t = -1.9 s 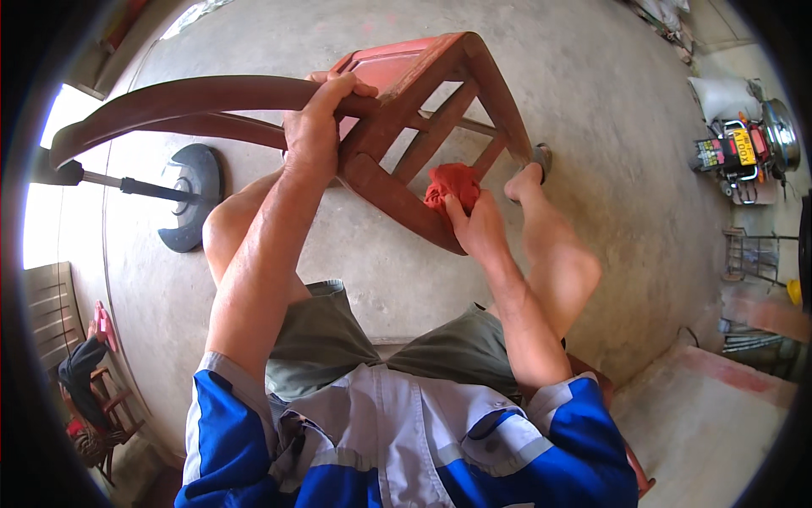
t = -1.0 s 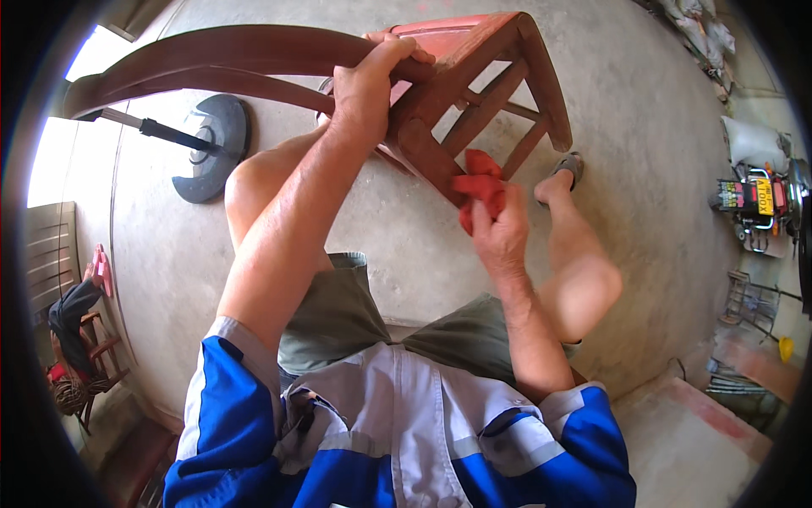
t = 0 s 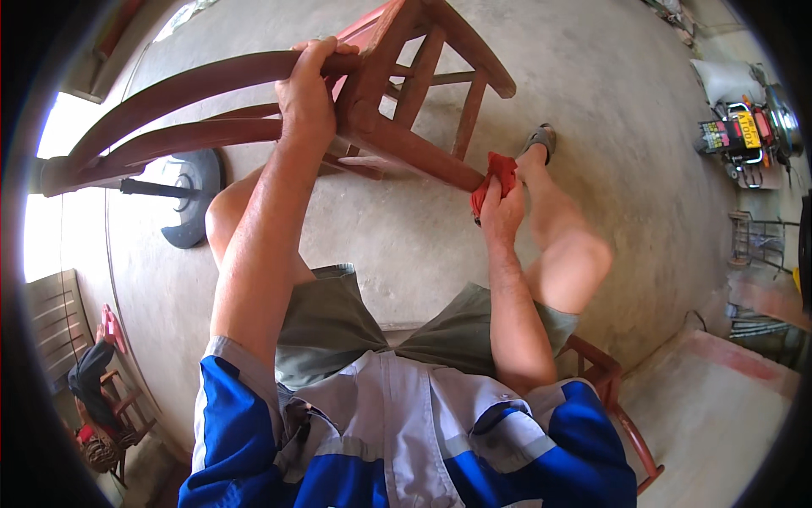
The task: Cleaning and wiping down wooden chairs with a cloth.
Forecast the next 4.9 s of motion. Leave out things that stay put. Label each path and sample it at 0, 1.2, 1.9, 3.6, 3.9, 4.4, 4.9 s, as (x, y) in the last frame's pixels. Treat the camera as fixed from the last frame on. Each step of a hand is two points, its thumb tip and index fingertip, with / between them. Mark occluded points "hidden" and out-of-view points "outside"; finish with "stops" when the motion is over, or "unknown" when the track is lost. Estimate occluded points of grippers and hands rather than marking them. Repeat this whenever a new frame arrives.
red-brown wooden chair: (336, 91) (330, 91) (328, 93) (338, 84) (339, 85) (357, 92) (359, 94)
red cloth: (496, 180) (423, 137) (437, 114) (482, 60) (465, 119) (471, 144) (477, 170)
left hand: (329, 42)/(336, 44) (328, 52)/(335, 55) (369, 54)/(366, 62) (381, 55)/(377, 68) (387, 59)/(378, 73) (423, 79)/(408, 86) (414, 76)/(406, 85)
right hand: (488, 180)/(499, 171) (425, 152)/(440, 116) (427, 123)/(445, 102) (471, 66)/(489, 55) (459, 115)/(448, 91) (523, 96)/(504, 79) (486, 144)/(467, 111)

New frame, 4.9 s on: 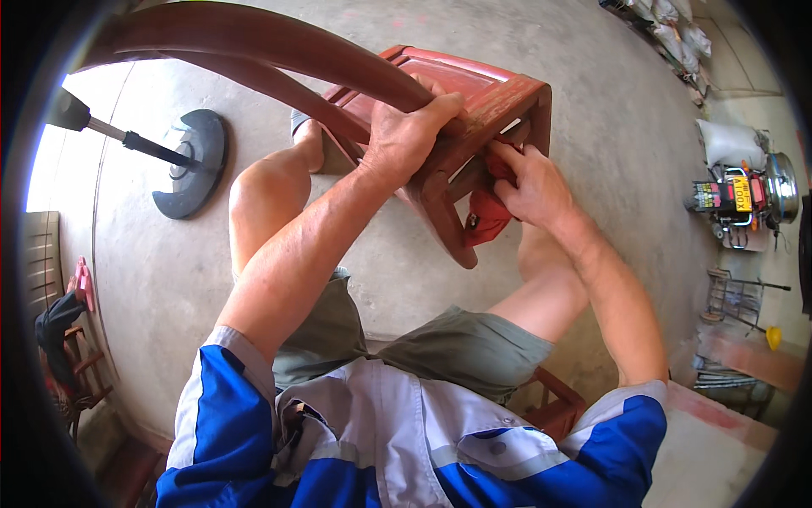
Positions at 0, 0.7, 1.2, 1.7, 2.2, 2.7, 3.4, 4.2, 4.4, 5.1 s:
red-brown wooden chair: (400, 108) (381, 95) (367, 97) (371, 99) (373, 105) (380, 107) (371, 109) (378, 100) (381, 96) (379, 108)
red cloth: (490, 203) (458, 160) (479, 117) (467, 160) (526, 139) (471, 196) (488, 154) (428, 156) (487, 207) (487, 50)
left hand: (456, 105)/(447, 111) (414, 64)/(411, 71) (388, 64)/(385, 70) (402, 68)/(396, 75) (401, 72)/(398, 78) (404, 73)/(398, 82) (373, 65)/(371, 70) (382, 52)/(386, 62) (387, 46)/(391, 54) (361, 76)/(358, 76)
right hand: (503, 180)/(491, 146) (460, 187)/(448, 149) (485, 126)/(474, 92) (487, 125)/(465, 114) (542, 133)/(550, 121) (460, 206)/(468, 185) (516, 150)/(500, 140) (402, 171)/(426, 147) (470, 215)/(487, 202) (476, 48)/(500, 31)

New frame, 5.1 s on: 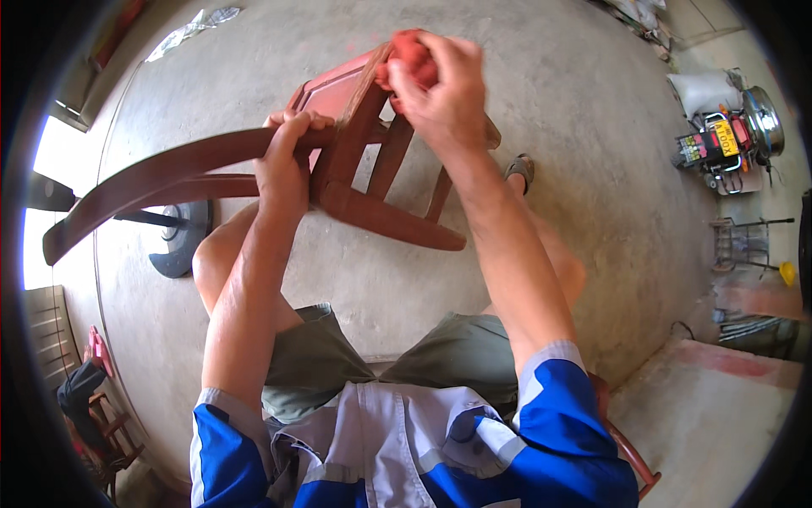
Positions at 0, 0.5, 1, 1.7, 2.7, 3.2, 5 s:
red-brown wooden chair: (324, 146) (337, 141) (338, 149) (310, 127) (335, 113) (315, 119) (302, 114)
red cloth: (410, 63) (495, 147) (469, 112) (474, 151) (469, 179) (465, 178) (432, 96)
left hand: (300, 120)/(297, 121) (332, 118)/(329, 119) (323, 129)/(321, 130) (355, 77)/(358, 85) (378, 143)/(368, 120) (119, 159)/(98, 123) (142, 28)/(130, 29)
right hand: (399, 64)/(417, 41) (502, 133)/(510, 130) (458, 117)/(474, 92) (477, 148)/(495, 128) (435, 190)/(465, 164) (436, 199)/(460, 168) (440, 89)/(454, 75)

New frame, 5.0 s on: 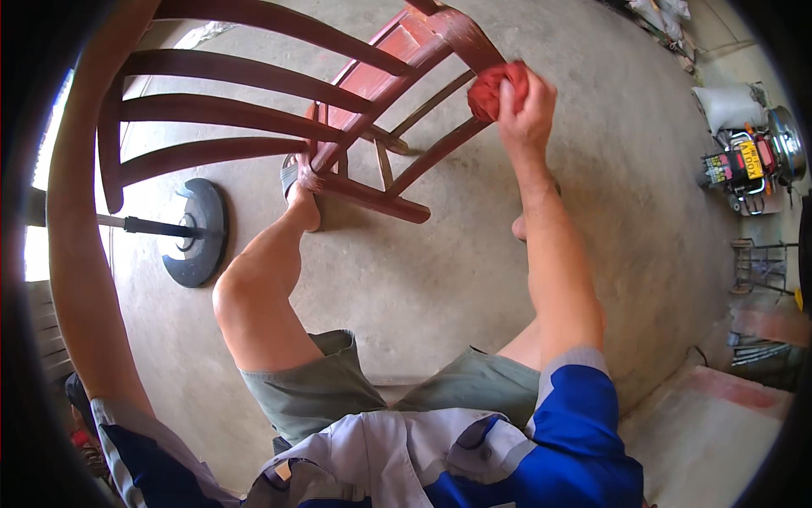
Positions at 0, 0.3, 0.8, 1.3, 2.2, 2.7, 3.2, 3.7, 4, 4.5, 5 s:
red-brown wooden chair: (343, 102) (328, 97) (335, 95) (325, 81) (284, 59) (300, 54) (306, 53) (307, 56) (296, 54) (323, 62) (329, 66)
red cloth: (496, 91) (512, 170) (463, 33) (355, 159) (327, 133) (344, 107) (256, 111) (393, 113) (376, 149) (418, 156) (412, 168)
left hand: outside outside outside outside/(160, 2) outside/(157, 6) outside/(155, 12) (154, 11)/(153, 32) (151, 11)/(156, 29) (141, 13)/(139, 32) (132, 15)/(144, 24) (135, 16)/(144, 27)
right hand: (505, 84)/(521, 70) (522, 150)/(528, 144) (463, 17)/(480, 16) (344, 161)/(354, 141) (317, 129)/(320, 106) (311, 128)/(318, 99) (213, 181)/(200, 133) (382, 108)/(401, 94) (352, 153)/(368, 135) (397, 158)/(413, 144) (391, 163)/(409, 155)

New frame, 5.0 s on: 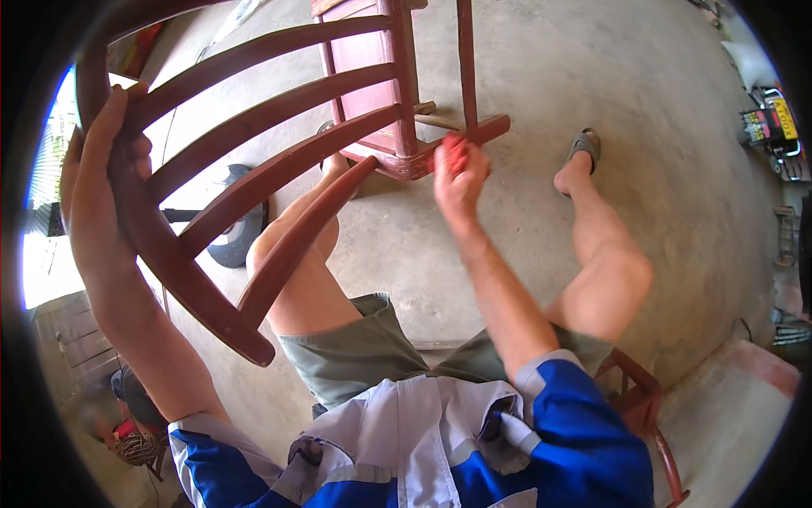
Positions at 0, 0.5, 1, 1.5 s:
red-brown wooden chair: (349, 83) (321, 91) (299, 87) (301, 116)
red cloth: (453, 154) (479, 141) (438, 157) (404, 218)
left hand: (114, 99)/(131, 98) (131, 107)/(136, 107) (140, 82)/(141, 82) (156, 64)/(149, 67)
right hand: (432, 152)/(449, 141) (486, 124)/(485, 130) (432, 141)/(449, 137) (390, 198)/(391, 198)

